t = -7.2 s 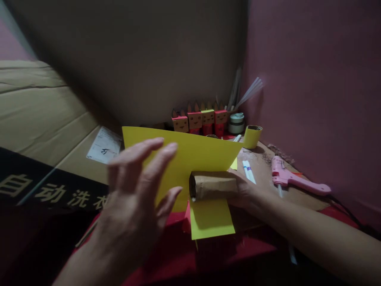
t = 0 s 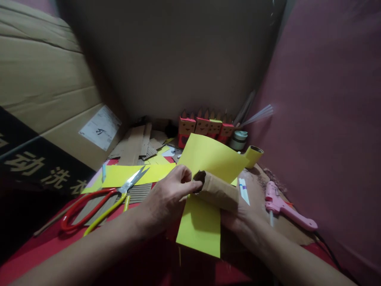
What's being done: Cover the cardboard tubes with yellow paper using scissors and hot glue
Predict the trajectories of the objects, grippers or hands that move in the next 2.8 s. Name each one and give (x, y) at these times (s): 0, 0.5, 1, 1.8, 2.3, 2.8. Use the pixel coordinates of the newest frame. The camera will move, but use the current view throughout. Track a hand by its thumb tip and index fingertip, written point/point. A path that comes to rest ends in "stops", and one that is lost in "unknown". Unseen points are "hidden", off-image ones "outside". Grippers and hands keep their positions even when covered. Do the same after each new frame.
long brown cardboard tube: (217, 191) (211, 189) (208, 189) (208, 193) (217, 190) (224, 194)
yellow wrapping paper: (205, 187) (207, 194) (207, 189) (206, 190) (200, 206) (196, 198)
left hand: (190, 189)/(201, 191) (197, 191)/(197, 201) (201, 203)/(202, 204) (200, 204)/(202, 207) (176, 171)/(177, 165) (176, 165)/(182, 170)
right hand: (210, 181)/(203, 178) (210, 181)/(202, 177) (212, 179)/(206, 171) (211, 184)/(205, 175) (220, 172)/(213, 175) (221, 172)/(214, 173)

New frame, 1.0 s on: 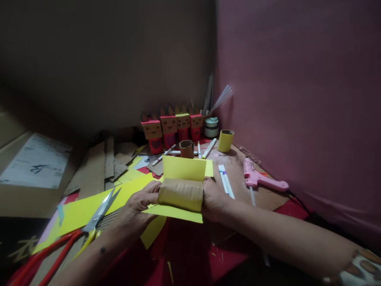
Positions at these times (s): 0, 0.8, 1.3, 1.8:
long brown cardboard tube: (181, 195) (183, 199) (190, 193) (198, 194)
yellow wrapping paper: (180, 195) (180, 196) (175, 217) (171, 208)
left hand: (177, 212)/(179, 213) (177, 213)/(181, 214) (145, 185)/(148, 177) (139, 182)/(153, 182)
right hand: (182, 183)/(175, 176) (182, 189)/(176, 180) (188, 173)/(183, 178) (190, 172)/(185, 174)

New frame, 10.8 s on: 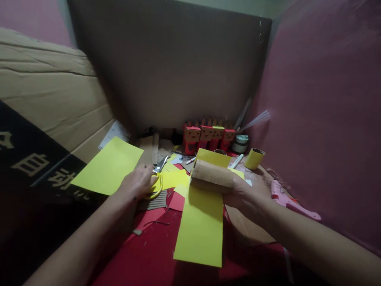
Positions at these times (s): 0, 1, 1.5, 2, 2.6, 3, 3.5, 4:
long brown cardboard tube: (212, 176) (187, 176) (197, 153) (182, 168) (193, 166) (191, 166) (188, 161) (193, 169)
yellow wrapping paper: (204, 213) (172, 208) (171, 192) (180, 186) (191, 177) stops
left hand: (160, 174)/(158, 173) (178, 186)/(178, 185) (168, 175)/(165, 164) unknown
right hand: (205, 167)/(198, 166) (193, 176)/(176, 154) (203, 156)/(204, 156) (197, 194)/(190, 177) (198, 180)/(198, 173) (199, 175)/(196, 169) (196, 171)/(196, 166) (199, 180)/(195, 171)

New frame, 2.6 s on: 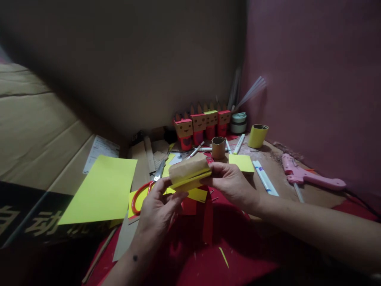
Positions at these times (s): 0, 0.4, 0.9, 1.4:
long brown cardboard tube: (189, 168) (186, 168) (181, 164) (191, 170)
left hand: (186, 190)/(179, 180) (185, 189)/(180, 190) (180, 180)/(183, 178) (189, 186)/(189, 180)
right hand: (198, 183)/(197, 174) (198, 178)/(193, 171) (193, 174)/(191, 168) (199, 182)/(193, 173)

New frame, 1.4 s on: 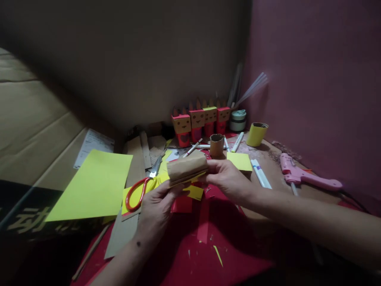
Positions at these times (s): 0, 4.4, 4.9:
long brown cardboard tube: (187, 168) (194, 177) (194, 177)
yellow wrapping paper: (189, 180) (192, 193) (192, 194)
pink hot glue gun: (300, 175) hidden (226, 203)
left hand: (184, 183)/(184, 177) (190, 189)/(197, 192) (190, 189)/(198, 191)

